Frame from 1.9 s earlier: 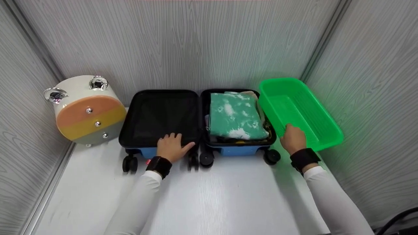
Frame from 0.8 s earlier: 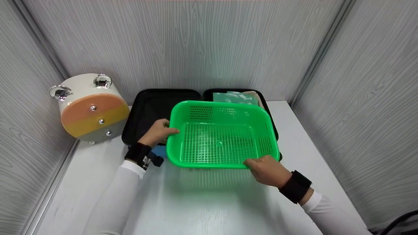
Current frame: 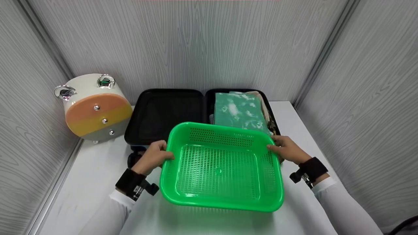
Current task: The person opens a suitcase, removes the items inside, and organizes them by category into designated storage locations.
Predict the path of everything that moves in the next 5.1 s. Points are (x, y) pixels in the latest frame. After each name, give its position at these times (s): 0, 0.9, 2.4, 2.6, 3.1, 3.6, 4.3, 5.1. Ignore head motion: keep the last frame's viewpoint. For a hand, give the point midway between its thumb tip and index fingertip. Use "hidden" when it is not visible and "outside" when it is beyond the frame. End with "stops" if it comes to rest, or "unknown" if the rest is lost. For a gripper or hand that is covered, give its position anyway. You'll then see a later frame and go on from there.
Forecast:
green plastic basket: (221, 168) (223, 189) (228, 222) stops
green tie-dye garment: (239, 113) (239, 113) (239, 113) (239, 113) (237, 111) (238, 110) (234, 109) (232, 139)
left hand: (167, 153) (175, 173) (191, 116) (202, 117) (212, 119) (213, 116) (209, 107) (208, 122)
right hand: (263, 138) (262, 160) (266, 115) (264, 113) (258, 121) (258, 116) (251, 107) (251, 141)

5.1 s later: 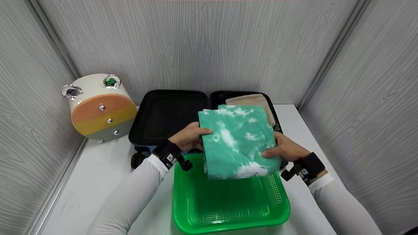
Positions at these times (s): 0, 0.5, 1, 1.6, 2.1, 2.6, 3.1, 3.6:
green tie-dye garment: (238, 142) (236, 169) (231, 183) (231, 186) stops
beige drawstring shorts: (251, 102) (251, 102) (251, 102) (251, 102) (251, 102) (251, 102) (251, 102) (248, 113)
left hand: (212, 124) (211, 145) (210, 163) (198, 154) (207, 181) (218, 170) (225, 131) (224, 128)
right hand: (255, 144) (244, 149) (243, 170) (246, 162) (232, 181) (233, 154) (264, 119) (263, 118)

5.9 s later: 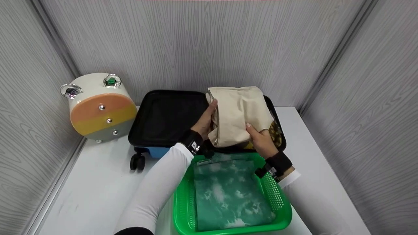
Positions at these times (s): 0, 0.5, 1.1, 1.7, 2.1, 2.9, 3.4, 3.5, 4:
beige drawstring shorts: (239, 116) (238, 122) (238, 154) (234, 189) (235, 189) (231, 193) (231, 195) (231, 194) (236, 194)
right hand: (243, 119) (251, 122) (249, 145) (247, 172) (251, 155) (233, 193) (233, 191) (234, 188) (257, 139)

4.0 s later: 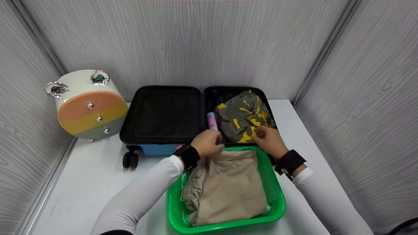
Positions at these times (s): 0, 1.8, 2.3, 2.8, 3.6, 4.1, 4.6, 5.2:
yellow-gray camouflage pants: (244, 117) hidden hidden (242, 114) (240, 115) (241, 116) (241, 112) (249, 98)
right hand: (250, 133) (266, 125) (265, 125) (261, 125) (254, 125) (255, 118) (253, 100) (260, 96)

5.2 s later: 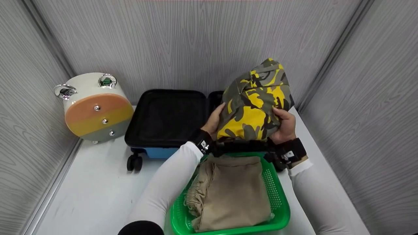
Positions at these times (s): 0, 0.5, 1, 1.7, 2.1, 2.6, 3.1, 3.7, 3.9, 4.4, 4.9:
green plastic basket: (231, 231) (231, 231) (231, 231) (231, 231) (231, 231) (231, 231) (231, 231) outside outside outside outside
yellow-gray camouflage pants: (255, 104) (250, 117) (236, 155) (229, 186) (229, 186) (229, 188) (229, 187) (229, 187) (229, 187) (229, 187) (220, 189)
left hand: (227, 102) (217, 108) (204, 131) (198, 160) (195, 154) (210, 188) (209, 180) (175, 168) (177, 173) (177, 174) (170, 167)

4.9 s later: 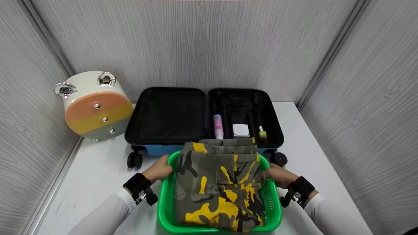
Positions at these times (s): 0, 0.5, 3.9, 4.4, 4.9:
green plastic basket: (217, 230) (211, 219) hidden (304, 129) (303, 130)
yellow-gray camouflage pants: (219, 185) (218, 173) hidden (311, 120) (310, 120)
left hand: (170, 164) (168, 147) (179, 140) (178, 143) (178, 144)

